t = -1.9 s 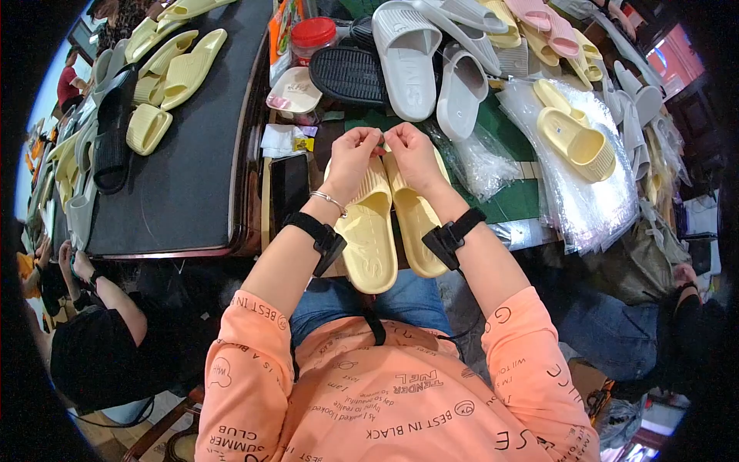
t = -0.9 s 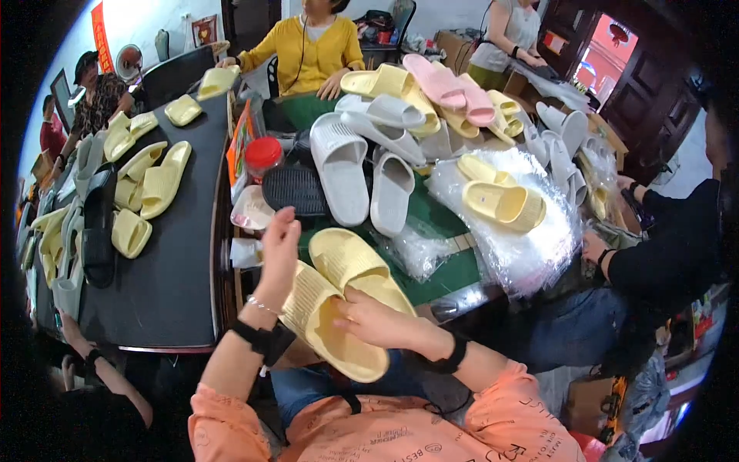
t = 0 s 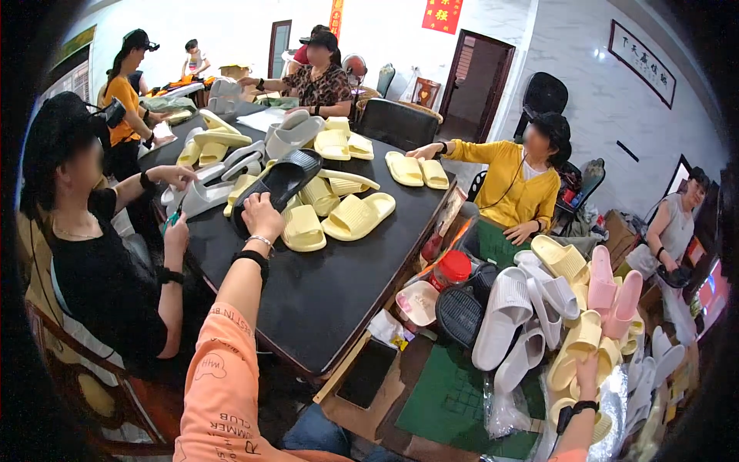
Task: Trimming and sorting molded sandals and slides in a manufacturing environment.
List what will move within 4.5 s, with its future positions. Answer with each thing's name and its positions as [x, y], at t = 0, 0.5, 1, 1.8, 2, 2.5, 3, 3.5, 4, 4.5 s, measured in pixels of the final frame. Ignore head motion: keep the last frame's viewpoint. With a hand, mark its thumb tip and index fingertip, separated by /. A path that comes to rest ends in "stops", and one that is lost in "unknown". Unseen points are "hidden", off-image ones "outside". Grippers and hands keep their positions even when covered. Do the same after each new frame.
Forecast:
black ribbed slide: [285, 179] [282, 180] [286, 186] [552, 379] [568, 388] [559, 425] [431, 419] stops
black ribbed slide: [256, 202] [259, 201] [256, 203] [487, 352] [499, 359] [473, 418] [472, 425] stops
left hand: [272, 210]/[268, 198] [260, 209]/[252, 218] [252, 205]/[249, 214] [457, 358]/[454, 359] [471, 366]/[467, 365] [481, 377]/[477, 375] [416, 397]/[417, 366] [420, 410]/[417, 374] [479, 454]/[496, 443] outside
right hand: [578, 362]/[589, 352] [554, 395]/[565, 379] [520, 412]/[534, 390] [527, 383]/[524, 370] [565, 394]/[559, 377] [570, 427]/[563, 414] [444, 428]/[453, 414] [501, 458]/[507, 457] [491, 457]/[494, 452] [504, 419]/[503, 427]

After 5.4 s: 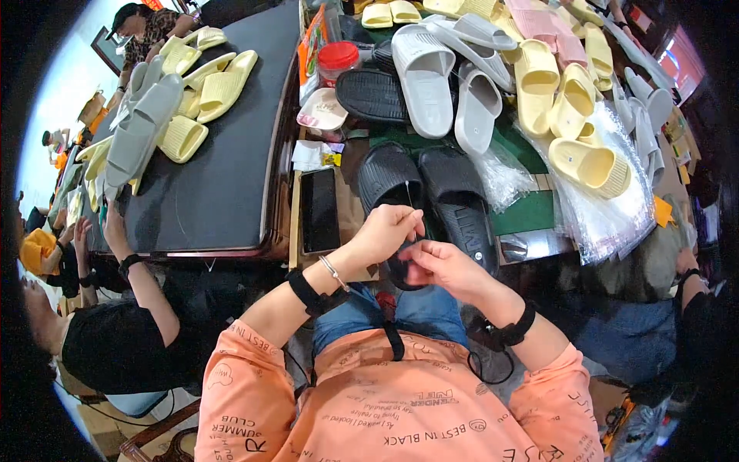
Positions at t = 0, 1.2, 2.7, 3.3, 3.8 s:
thin clear plastic fastener: [417, 238] [411, 141] [439, 164] [424, 137] [433, 153]
left hand: [418, 211]/[417, 230] [393, 125]/[399, 125] [440, 153]/[436, 155] [419, 133]/[413, 132] [426, 151]/[424, 152]
right hand: [415, 248]/[405, 261] [466, 253]/[458, 251] [453, 201]/[456, 197] [425, 146]/[424, 149] [435, 156]/[432, 157]

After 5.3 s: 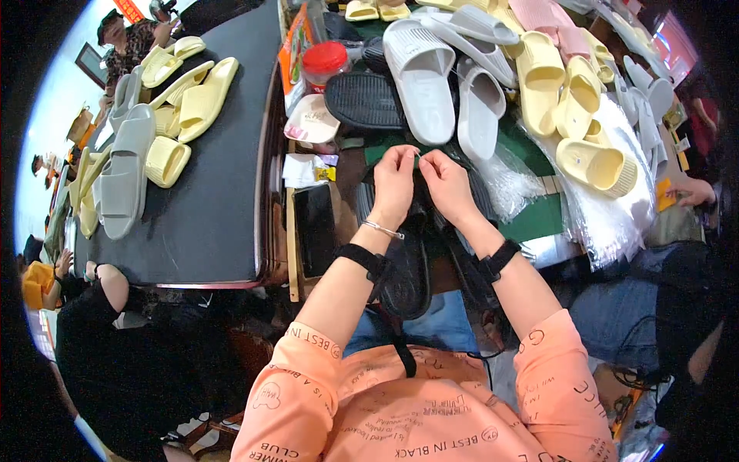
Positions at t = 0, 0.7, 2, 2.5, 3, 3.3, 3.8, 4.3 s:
black ribbed slide: [398, 254] [398, 254] [398, 254] [398, 254] [398, 254] [398, 254] [403, 272] [527, 21]
black ribbed slide: [468, 237] [468, 237] [468, 237] [468, 237] [468, 237] [468, 237] [455, 235] [556, 72]
thin clear plastic fastener: [418, 155] [429, 165] [424, 164] [432, 162] [436, 167] [426, 165] hidden hidden
left hand: [410, 151]/[416, 153] [424, 162]/[424, 163] [420, 165]/[422, 168] [427, 159]/[428, 161] [427, 165]/[427, 169] [411, 153]/[413, 156] [415, 162]/[411, 139] [204, 142]/[203, 133]
right hand: [424, 162]/[424, 163] [435, 167]/[435, 171] [425, 168]/[423, 172] [435, 165]/[435, 169] [437, 169]/[436, 173] [449, 183]/[454, 177] [410, 251]/[415, 232] [546, 40]/[558, 27]

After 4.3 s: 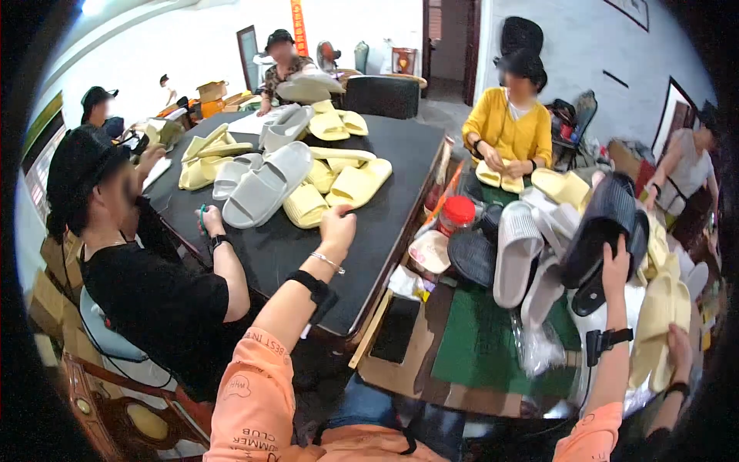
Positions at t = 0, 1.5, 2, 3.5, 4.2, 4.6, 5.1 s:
black ribbed slide: [600, 229] [555, 206] stops
black ribbed slide: [606, 271] [586, 233] stops
light grey ribbed slide: [276, 173] [517, 228] [592, 299] [460, 334] stops
light grey ribbed slide: [251, 201] [432, 236] [495, 285] [506, 346] stops
left hand: [350, 216]/[351, 209] [389, 238]/[395, 247] [447, 269]/[449, 279] [484, 366]/[491, 342] [483, 364]/[489, 341] stops
right hand: [608, 245]/[621, 233] [477, 303]/[503, 261] [572, 338]/[569, 297] [541, 355]/[547, 347] [547, 369]/[549, 373] [547, 368]/[547, 370] [558, 376]/[560, 374]

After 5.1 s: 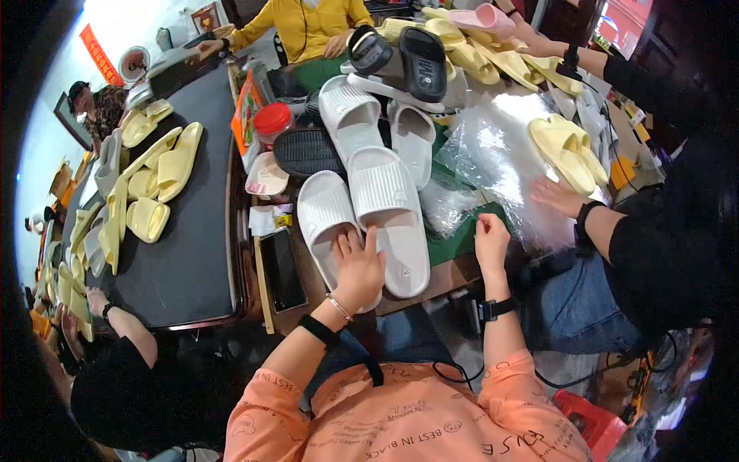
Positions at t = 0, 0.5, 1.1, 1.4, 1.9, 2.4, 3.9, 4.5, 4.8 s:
thin clear plastic fastener: [477, 213] [487, 224] [490, 222] [515, 234] [442, 245] [370, 254] [344, 230] [386, 227] [390, 233]
left hand: [380, 255]/[369, 227] [386, 255]/[375, 229] [381, 257]/[368, 229] [380, 254]/[368, 225] [379, 252]/[367, 224] [367, 267]/[367, 256] [339, 198]/[343, 198] [369, 181]/[373, 179] [379, 195]/[368, 191]
right hand: [481, 220]/[482, 216] [489, 231]/[490, 232] [523, 232]/[516, 228] [572, 262]/[566, 257] [643, 394]/[629, 381] [372, 264]/[373, 266] [351, 254]/[344, 256] [419, 270]/[420, 269] [408, 269]/[407, 264]

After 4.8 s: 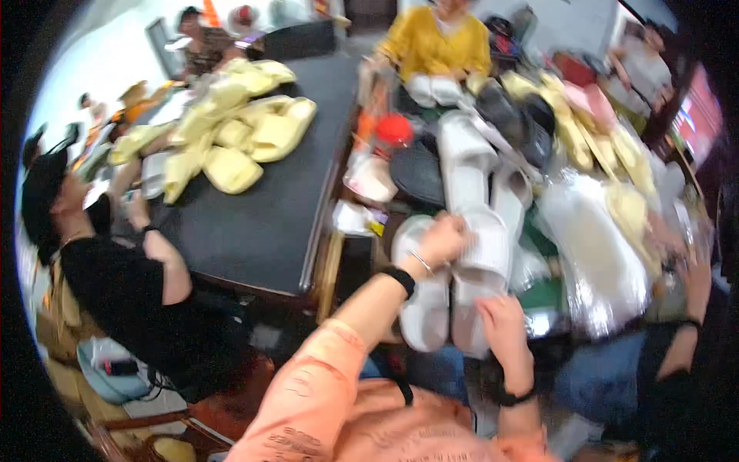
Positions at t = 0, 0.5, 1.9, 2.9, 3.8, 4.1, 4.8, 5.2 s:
thin clear plastic fastener: [473, 271] [458, 270] [444, 225] [456, 218] [452, 226] stops
left hand: [473, 235]/[461, 228] [465, 229]/[458, 230] [421, 200]/[434, 200] [455, 223]/[453, 218] [448, 222]/[451, 223] [445, 222]/[448, 223] [451, 226]/[453, 225] [450, 225]/[450, 226]
right hand: [482, 308]/[482, 303] [462, 319]/[461, 312] [450, 232]/[448, 229] [460, 221]/[462, 224] [459, 228]/[460, 228] stops

